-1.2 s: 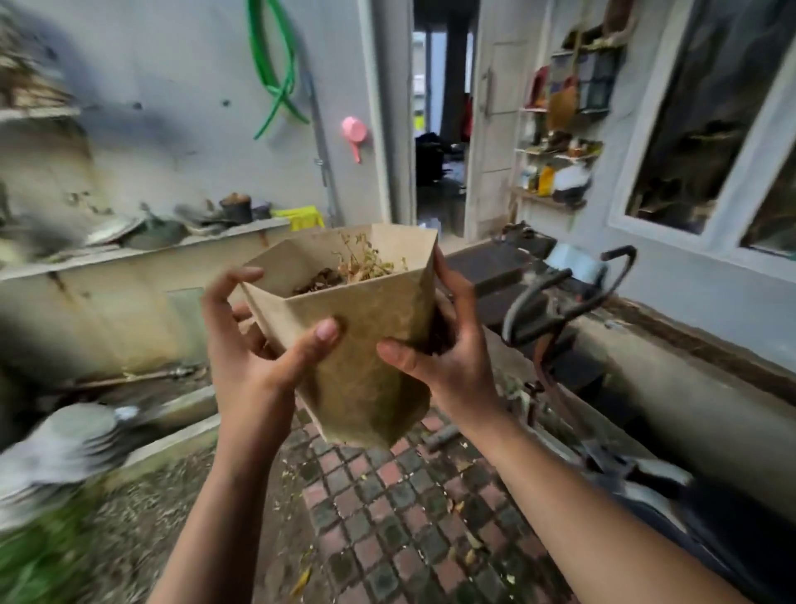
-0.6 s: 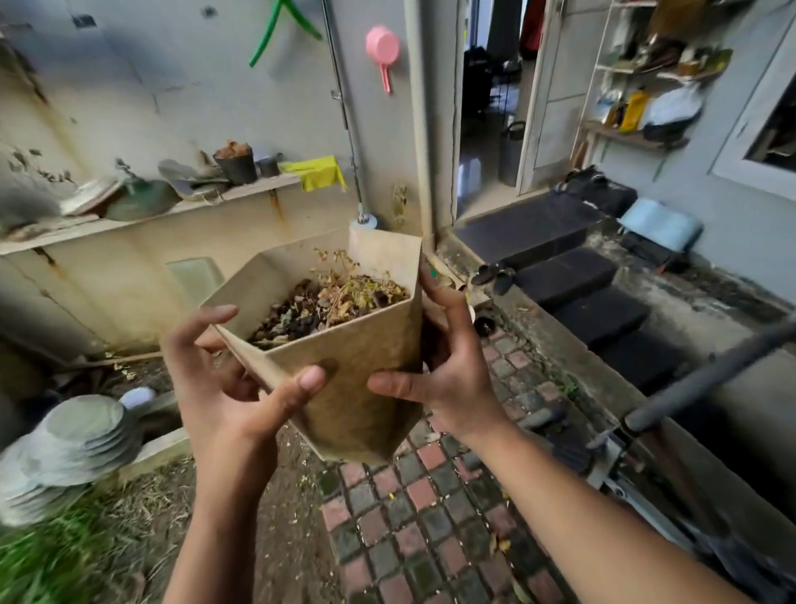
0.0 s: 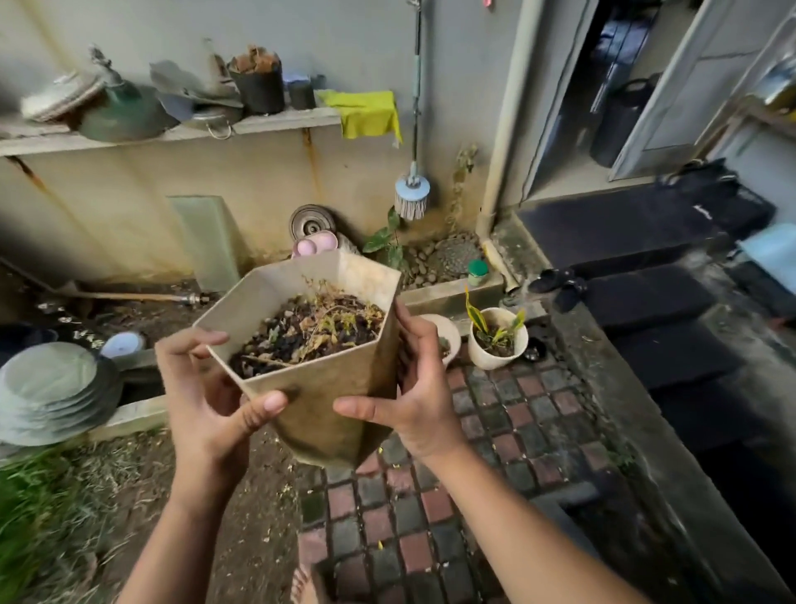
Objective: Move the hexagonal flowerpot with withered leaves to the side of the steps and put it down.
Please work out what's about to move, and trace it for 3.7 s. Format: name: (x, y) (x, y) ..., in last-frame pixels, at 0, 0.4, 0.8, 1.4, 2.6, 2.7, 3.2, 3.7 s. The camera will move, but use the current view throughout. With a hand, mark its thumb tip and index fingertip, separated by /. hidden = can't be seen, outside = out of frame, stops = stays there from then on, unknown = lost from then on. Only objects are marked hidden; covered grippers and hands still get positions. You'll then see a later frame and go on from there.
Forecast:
beige hexagonal flowerpot with withered leaves: (313, 354) (324, 301) (347, 348) (352, 371) stops
left hand: (278, 383)/(223, 327) (314, 328)/(287, 298) (341, 359)/(323, 343) (348, 385)/(333, 373) (342, 379)/(331, 357) stops
right hand: (337, 406)/(387, 308) (346, 300)/(359, 283) (359, 349)/(367, 334) (366, 368)/(371, 360) (375, 364)/(369, 346) stops

